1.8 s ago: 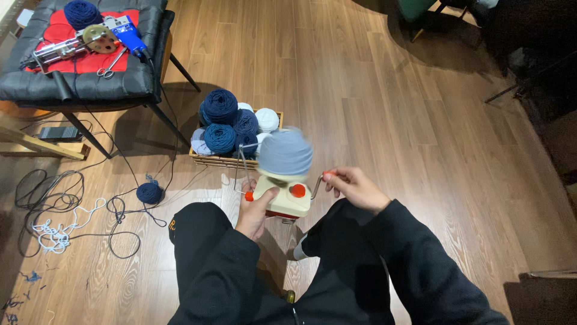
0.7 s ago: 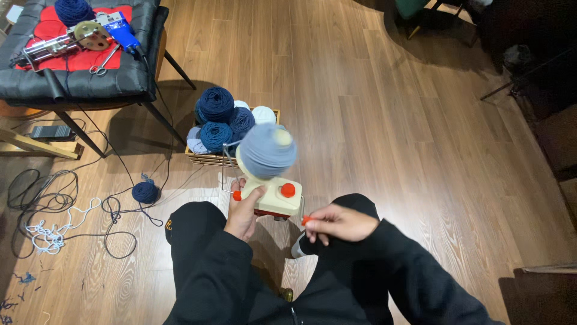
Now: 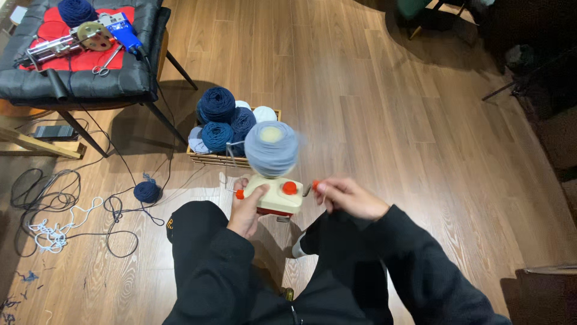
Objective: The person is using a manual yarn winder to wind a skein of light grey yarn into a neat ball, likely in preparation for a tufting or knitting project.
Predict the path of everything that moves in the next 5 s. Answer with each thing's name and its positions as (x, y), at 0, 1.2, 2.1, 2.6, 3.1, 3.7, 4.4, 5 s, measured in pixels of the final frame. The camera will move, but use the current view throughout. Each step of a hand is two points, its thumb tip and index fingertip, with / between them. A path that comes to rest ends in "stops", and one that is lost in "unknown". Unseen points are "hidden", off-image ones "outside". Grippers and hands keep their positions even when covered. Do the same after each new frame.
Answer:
right hand: (318, 184)/(314, 201) (309, 208)/(308, 218) (305, 215)/(307, 227) (321, 187)/(316, 202) (314, 192)/(313, 205) (303, 213)/(307, 228) (302, 225)/(303, 236) (323, 166)/(318, 175)

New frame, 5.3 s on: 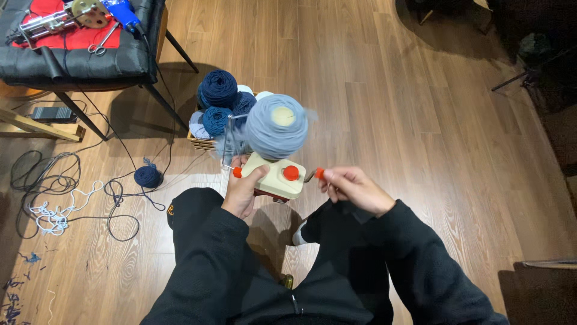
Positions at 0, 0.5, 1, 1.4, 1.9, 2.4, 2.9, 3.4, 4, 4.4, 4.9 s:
cream and red manual yarn winder: (275, 177) (281, 185) (284, 191) (277, 183) (281, 186) (276, 181) (269, 179) (278, 183) (270, 179) stops
light grey-blue yarn ball: (276, 126) (289, 142) (286, 147) (280, 136) (274, 140) (276, 134) (265, 131) (274, 133) (261, 131) (269, 129) (270, 135)
left hand: (268, 167)/(248, 162) (273, 175)/(251, 168) (276, 180)/(254, 173) (267, 174)/(249, 171) (272, 177)/(254, 175) (267, 171)/(251, 173) (265, 173)/(241, 171) (277, 178)/(257, 168) (264, 173)/(248, 164) (271, 173)/(256, 165) (267, 176)/(251, 164)
right hand: (325, 171)/(317, 188) (314, 217)/(313, 230) (326, 176)/(325, 187) (317, 204)/(315, 215) (326, 171)/(323, 181) (323, 185)/(317, 194) (314, 198)/(307, 210) (327, 160)/(322, 167) (308, 192)/(307, 203) (327, 154)/(322, 162) (305, 206)/(303, 213)

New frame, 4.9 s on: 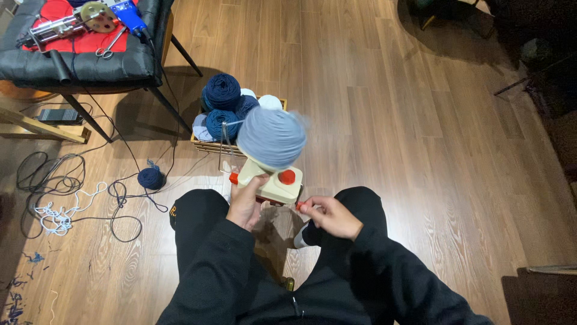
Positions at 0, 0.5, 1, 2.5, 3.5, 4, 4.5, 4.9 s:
right hand: (305, 207)/(303, 214) (318, 168)/(316, 175) (307, 191)/(308, 199) (299, 215)/(297, 218) (300, 214)/(302, 217) (313, 182)/(312, 184) (309, 187)/(310, 191) (314, 181)/(314, 185)

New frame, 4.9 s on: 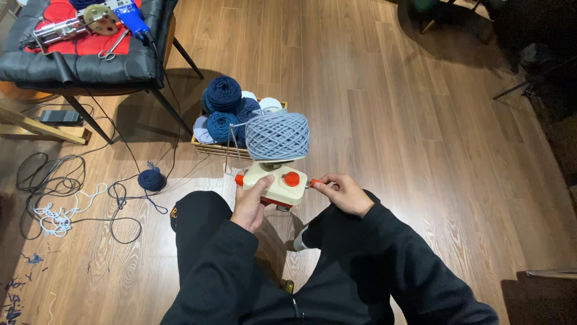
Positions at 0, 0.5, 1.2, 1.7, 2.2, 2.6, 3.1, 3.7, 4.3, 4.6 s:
cream and red manual yarn winder: (276, 184) (279, 196) (241, 205) (204, 188) (114, 177) (126, 180) (243, 176) (257, 182) (258, 185) (261, 186)
light grey-blue yarn ball: (277, 136) (268, 130) (214, 139) (162, 123) (51, 112) (57, 118) (228, 122) (248, 129) (254, 137) (266, 138)
left hand: (275, 176)/(259, 170) (263, 175)/(288, 171) (233, 185)/(276, 171) (193, 171)/(221, 150) (74, 173)/(90, 151) (88, 179)/(108, 153) (226, 166)/(230, 155) (248, 173)/(243, 166) (252, 176)/(239, 170) (258, 175)/(243, 173)
right hand: (315, 183)/(316, 188) (295, 205)/(291, 166) (324, 173)/(318, 176) (361, 175)/(359, 188) (396, 185)/(402, 192) (410, 158)/(419, 151) (295, 174)/(292, 167) (308, 164)/(308, 157) (293, 205)/(291, 205) (313, 165)/(311, 163)

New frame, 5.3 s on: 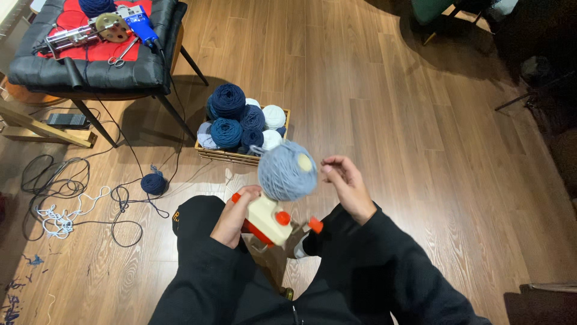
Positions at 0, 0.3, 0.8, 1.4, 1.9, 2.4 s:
cream and red manual yarn winder: (266, 217) (269, 247) (261, 255) (265, 256) (267, 253) (267, 248)
light grey-blue yarn ball: (288, 171) (311, 217) (311, 241) (316, 249) (316, 240) (313, 233)
left hand: (256, 191)/(259, 189) (275, 207)/(278, 215) (269, 205)/(280, 228) (276, 202)/(285, 232) (269, 207)/(294, 228) (263, 210)/(283, 228)
right hand: (326, 167)/(325, 160) (312, 170)/(303, 161) (312, 188)/(295, 179) (301, 171)/(311, 184) (327, 152)/(325, 160) (337, 177)/(332, 181)

